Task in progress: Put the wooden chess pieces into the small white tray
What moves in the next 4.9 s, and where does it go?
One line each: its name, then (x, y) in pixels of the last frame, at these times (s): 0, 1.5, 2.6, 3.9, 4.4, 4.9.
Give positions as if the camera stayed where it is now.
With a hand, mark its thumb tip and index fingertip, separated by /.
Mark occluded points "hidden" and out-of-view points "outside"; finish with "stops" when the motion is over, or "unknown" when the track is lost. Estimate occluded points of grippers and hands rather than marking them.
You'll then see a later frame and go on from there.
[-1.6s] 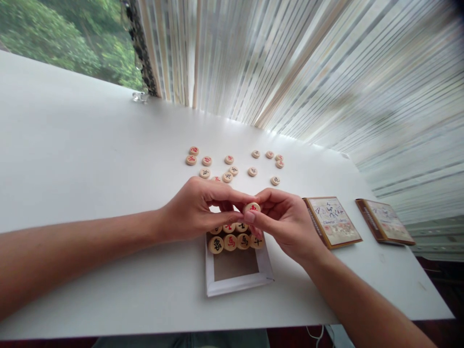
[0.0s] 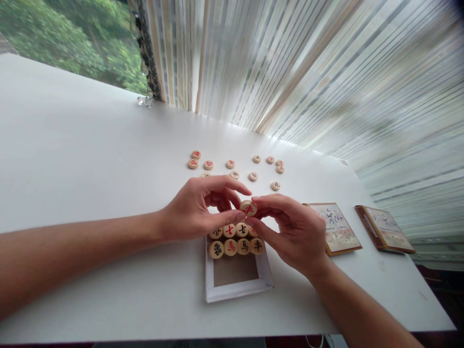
round wooden chess piece with red 車: (249, 208) (250, 215) (252, 219) (252, 223) (251, 217) (250, 221)
left hand: (247, 218)/(252, 200) (247, 227)/(257, 210) (250, 233)/(255, 215) (251, 237)/(256, 219) (251, 233)/(252, 219) (244, 222)/(251, 222)
right hand: (248, 224)/(250, 204) (253, 210)/(247, 229) (250, 223)/(252, 236) (250, 230)/(253, 238) (247, 230)/(254, 232) (248, 227)/(245, 218)

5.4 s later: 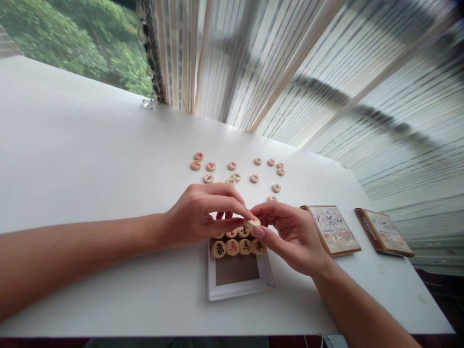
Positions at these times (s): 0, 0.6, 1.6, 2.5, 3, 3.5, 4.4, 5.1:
round wooden chess piece with red 車: (252, 222) (252, 225) (254, 218) (254, 220) (257, 219) (254, 214) (238, 258) (221, 272)
left hand: (247, 222)/(254, 224) (250, 224)/(246, 212) (251, 229)/(261, 214) (250, 229)/(260, 217) (256, 232)/(258, 214) (252, 226)/(254, 214) (223, 201)/(240, 201) (221, 201)/(238, 207)
right hand: (248, 230)/(246, 221) (251, 232)/(252, 217) (250, 222)/(252, 236) (255, 217)/(256, 237) (251, 230)/(256, 238) (257, 218)/(253, 230) (242, 264)/(237, 256) (224, 280)/(217, 278)

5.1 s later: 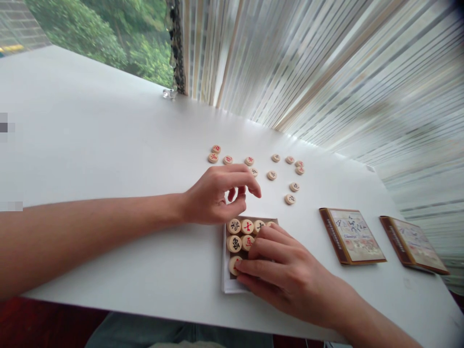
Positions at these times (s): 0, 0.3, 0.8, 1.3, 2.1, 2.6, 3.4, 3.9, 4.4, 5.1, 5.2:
round wooden chess piece with red 車: (249, 160) (249, 160) (249, 160) (249, 160) (249, 160) (249, 160) (259, 172) (269, 182) (280, 195) (277, 198) (277, 199)
left hand: (240, 195)/(258, 202) (240, 195)/(258, 203) (240, 195)/(258, 203) (240, 193)/(257, 199) (223, 146)/(226, 143) (215, 141)/(221, 138) (239, 168)/(240, 169) (269, 187)/(280, 176) (280, 203)/(280, 187) (279, 205)/(283, 198) (280, 207)/(283, 200)
right hand: (240, 274)/(232, 271) (238, 271)/(231, 269) (236, 270)/(229, 266) (283, 215)/(282, 220) (322, 172)/(318, 168) (291, 186)/(289, 178) (281, 190)/(279, 181) (285, 189)/(276, 187) (283, 195)/(275, 203) (272, 206)/(276, 201) (271, 207)/(275, 202)

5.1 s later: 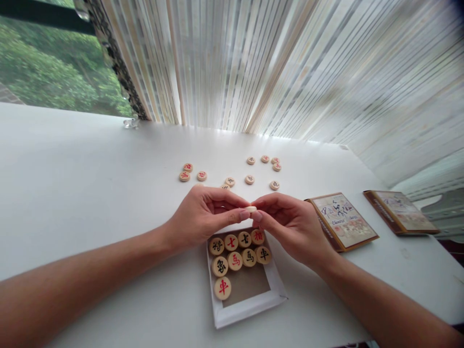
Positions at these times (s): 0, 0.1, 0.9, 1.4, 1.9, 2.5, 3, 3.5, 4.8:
round wooden chess piece with red 車: (250, 210) (250, 211) (250, 207) (252, 210) (253, 217) (258, 222) (253, 219) stops
left hand: (253, 217)/(256, 207) (254, 218)/(257, 209) (253, 212)/(255, 198) (254, 221)/(259, 203) (254, 233)/(270, 219) (253, 233)/(267, 218) (256, 229)/(266, 210) (252, 230)/(259, 210) (251, 229)/(253, 212)
right hand: (246, 219)/(250, 211) (245, 221)/(250, 213) (253, 211)/(248, 206) (248, 222)/(250, 210) (246, 227)/(255, 227) (247, 240)/(257, 226) (247, 231)/(251, 222) (247, 240)/(255, 214) (250, 226)/(248, 212)

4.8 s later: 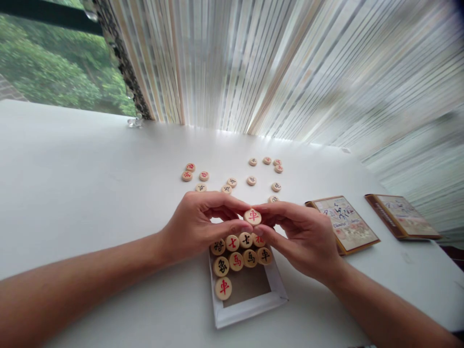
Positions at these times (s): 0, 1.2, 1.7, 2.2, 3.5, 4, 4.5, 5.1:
round wooden chess piece with red 車: (252, 217) (257, 228) (258, 230) (256, 224) (230, 293) (223, 293) (225, 290) (226, 289)
left hand: (253, 229)/(255, 213) (258, 242)/(267, 225) (257, 244)/(265, 227) (250, 228)/(255, 224) (226, 215)/(242, 218) (226, 215)/(242, 219) (226, 215)/(242, 220) (223, 214)/(239, 216)
right hand: (252, 227)/(250, 213) (259, 221)/(258, 243) (251, 235)/(261, 246) (255, 232)/(253, 223) (232, 299)/(224, 294) (226, 303)/(220, 298) (229, 298)/(224, 295) (260, 227)/(261, 233)

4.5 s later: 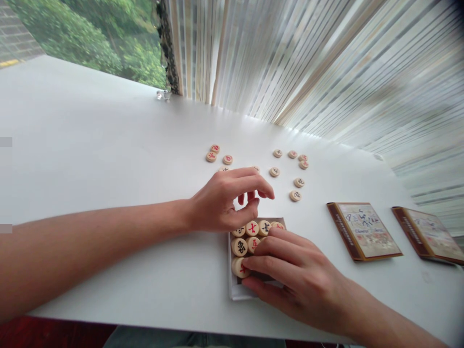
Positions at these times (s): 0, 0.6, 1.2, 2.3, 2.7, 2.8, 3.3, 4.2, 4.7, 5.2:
left hand: (253, 198)/(272, 206) (250, 197)/(269, 201) (245, 172)/(254, 171) (231, 151)/(236, 148) (230, 153)/(236, 150) (230, 154)/(235, 150) (230, 155)/(236, 152) (230, 156)/(236, 153) stops
right hand: (247, 275)/(243, 272) (285, 216)/(286, 222) (298, 189)/(295, 199) (297, 186)/(292, 196) (295, 187)/(291, 197) (295, 187)/(292, 197) (294, 188)/(291, 198) stops

